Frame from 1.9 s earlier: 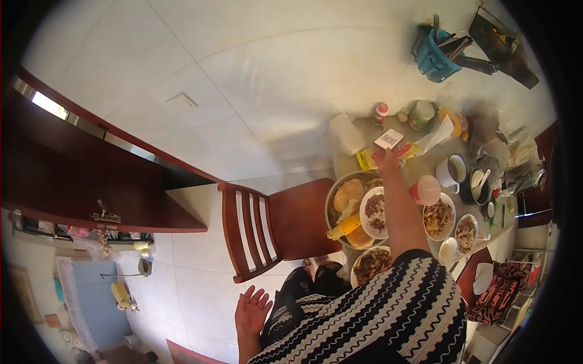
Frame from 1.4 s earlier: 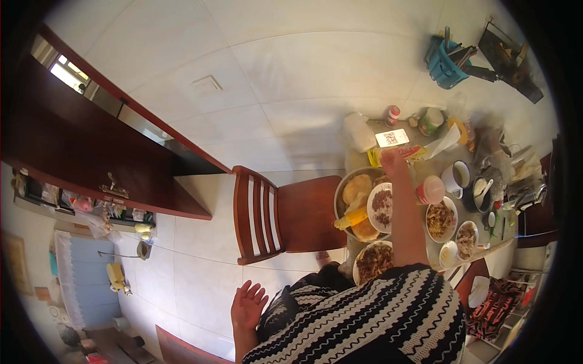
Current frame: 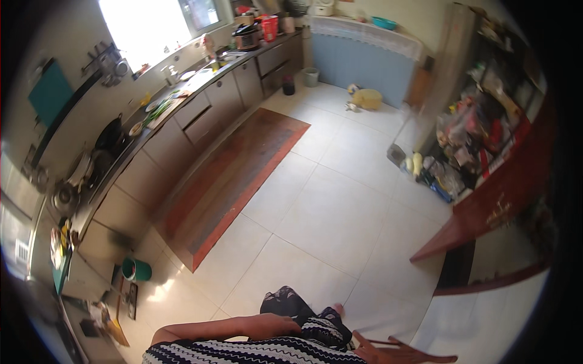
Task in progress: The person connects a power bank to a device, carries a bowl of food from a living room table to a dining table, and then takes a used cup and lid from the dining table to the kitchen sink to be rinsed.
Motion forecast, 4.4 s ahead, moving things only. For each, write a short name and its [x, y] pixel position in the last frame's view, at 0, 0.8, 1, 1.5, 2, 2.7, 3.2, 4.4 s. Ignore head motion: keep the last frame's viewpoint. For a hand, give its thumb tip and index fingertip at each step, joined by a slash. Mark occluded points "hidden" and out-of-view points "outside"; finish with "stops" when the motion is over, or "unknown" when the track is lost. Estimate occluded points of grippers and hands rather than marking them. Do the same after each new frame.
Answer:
dark red wooden door: [496, 200] [496, 200] [496, 200] [496, 200] [496, 200] [523, 168] [492, 128] [477, 118]
left hand: [286, 337]/[300, 331] [309, 290]/[311, 284] [314, 261]/[317, 256] [295, 216]/[302, 215] [347, 192]/[346, 191] [433, 209]/[433, 210] [440, 164]/[440, 167] [481, 209]/[476, 211]
right hand: [350, 352]/[346, 346] [381, 282]/[377, 276] [372, 262]/[371, 258] [371, 235]/[373, 235] [459, 231]/[465, 231] [492, 200]/[504, 203] [492, 232]/[491, 230] [512, 250]/[509, 250]

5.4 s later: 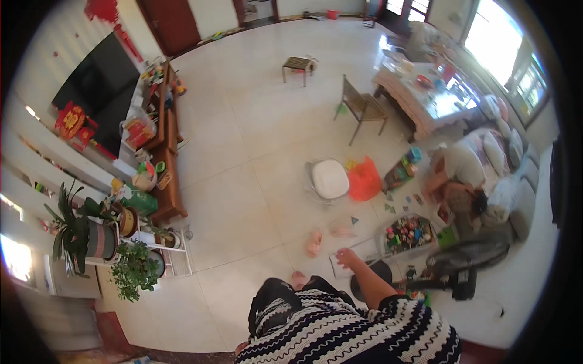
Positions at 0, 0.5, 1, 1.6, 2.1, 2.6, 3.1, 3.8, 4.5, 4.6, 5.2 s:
beige patterned curtain: [50, 323] [50, 323] [50, 323] [50, 323] [50, 323] [50, 323] [50, 323] [50, 323] [35, 303] hidden hidden
white charging cable: hidden hidden hidden hidden hidden hidden hidden hidden [52, 321] [52, 321] [66, 329]
left hand: [251, 342]/[254, 343] [222, 267]/[220, 265] outside outside outside [133, 359]/[136, 360] [79, 330]/[80, 331] [63, 337]/[65, 343] [48, 307]/[49, 306] [52, 312]/[52, 311] [66, 325]/[67, 324]
right hand: [335, 264]/[335, 260] [345, 234]/[345, 234] [253, 226]/[254, 223] [158, 315]/[158, 310] [109, 320]/[112, 319] [92, 299]/[94, 296] [70, 296]/[72, 295] [46, 298]/[44, 292] [43, 303]/[43, 302] [42, 300]/[41, 299] [47, 307]/[46, 304]

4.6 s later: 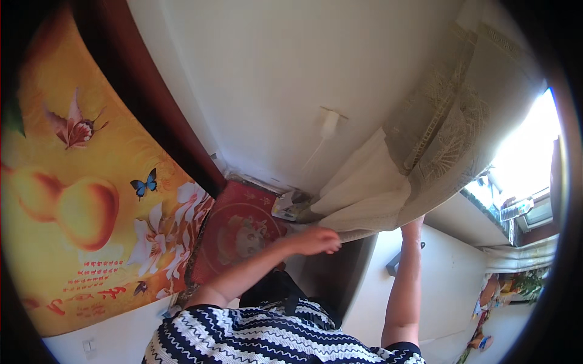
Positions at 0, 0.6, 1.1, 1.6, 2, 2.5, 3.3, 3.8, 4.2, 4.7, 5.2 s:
beige patterned curtain: [428, 136] [427, 152] [427, 180] stops
white charging cable: [312, 157] [270, 208] [307, 304] [344, 326] [383, 339] [361, 325] [349, 312] [376, 335] [384, 335] stops
dark gray power bank with strap: [394, 264] [394, 264] [394, 264] [394, 264] [394, 264] [399, 247] [397, 318] [385, 311] [370, 316] [369, 315] [368, 320]
left hand: [336, 239]/[337, 235] [280, 225]/[280, 229] [287, 254]/[305, 257] [266, 195]/[280, 195] [351, 294]/[334, 305] [398, 259]/[394, 238] [385, 331]/[402, 301] [367, 315]/[398, 299] [353, 326]/[383, 304] [352, 323]/[383, 303] [349, 326]/[382, 310]
right hand: [401, 196]/[405, 186] [367, 198]/[379, 195] [297, 333]/[294, 317] outside/[394, 362] [409, 357]/[410, 349] [381, 337]/[378, 332] [396, 334]/[388, 334] [392, 340]/[395, 331] [389, 335]/[391, 334] [387, 330]/[389, 328] [382, 333]/[384, 334]

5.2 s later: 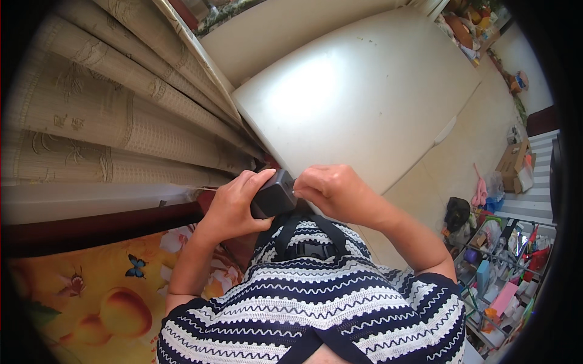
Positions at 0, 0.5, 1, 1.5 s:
white charging cable: [296, 191] [298, 195] [300, 193] [276, 193]
dark gray power bank with strap: [273, 194] [275, 201] [277, 203] [284, 225]
left hand: [271, 214]/[274, 171] [274, 220]/[276, 177] [277, 225]/[279, 181] [271, 251]/[285, 209]
right hand: [301, 191]/[308, 189] [301, 195]/[304, 191] [308, 199]/[309, 194] [317, 228]/[311, 222]

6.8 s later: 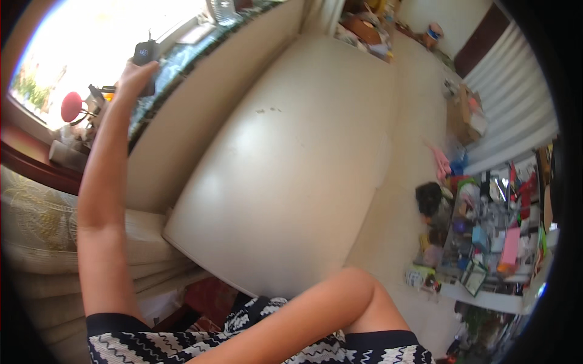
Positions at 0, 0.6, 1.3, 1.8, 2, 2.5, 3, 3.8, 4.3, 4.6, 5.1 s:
dark gray power bank with strap: [146, 62] [169, 70] [174, 75] [168, 78] [159, 83] [159, 83] [159, 83] [159, 83] hidden hidden hidden
left hand: [155, 64]/[147, 63] [176, 81]/[170, 76] [179, 79]/[164, 73] [176, 96]/[155, 81] [181, 120]/[165, 102] [282, 288]/[282, 277] [315, 315]/[307, 325] outside outside outside outside

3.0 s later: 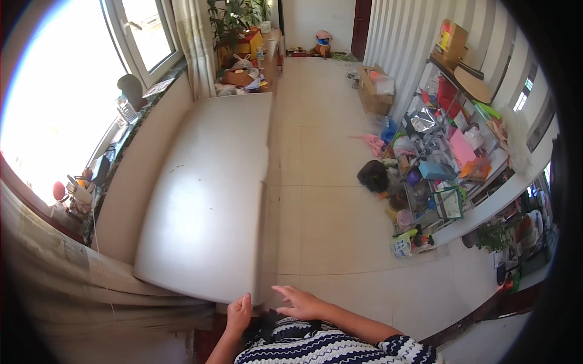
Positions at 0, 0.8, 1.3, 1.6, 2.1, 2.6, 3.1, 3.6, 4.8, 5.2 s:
left hand: [250, 296]/[251, 310] [437, 326]/[430, 325] [503, 288]/[499, 295] [482, 313]/[476, 315] [512, 300]/[509, 303] [535, 274]/[531, 274] [533, 242]/[530, 244] [535, 215]/[532, 218] [519, 141]/[519, 144] [515, 135]/[515, 139]
right hand: [278, 313]/[274, 288] [450, 297]/[435, 296] [484, 293]/[478, 286] [492, 286]/[486, 284] [517, 286]/[513, 282] [527, 267]/[524, 266] [532, 235]/[528, 235] [528, 206]/[525, 209] [514, 148]/[513, 149] [513, 141]/[511, 141]

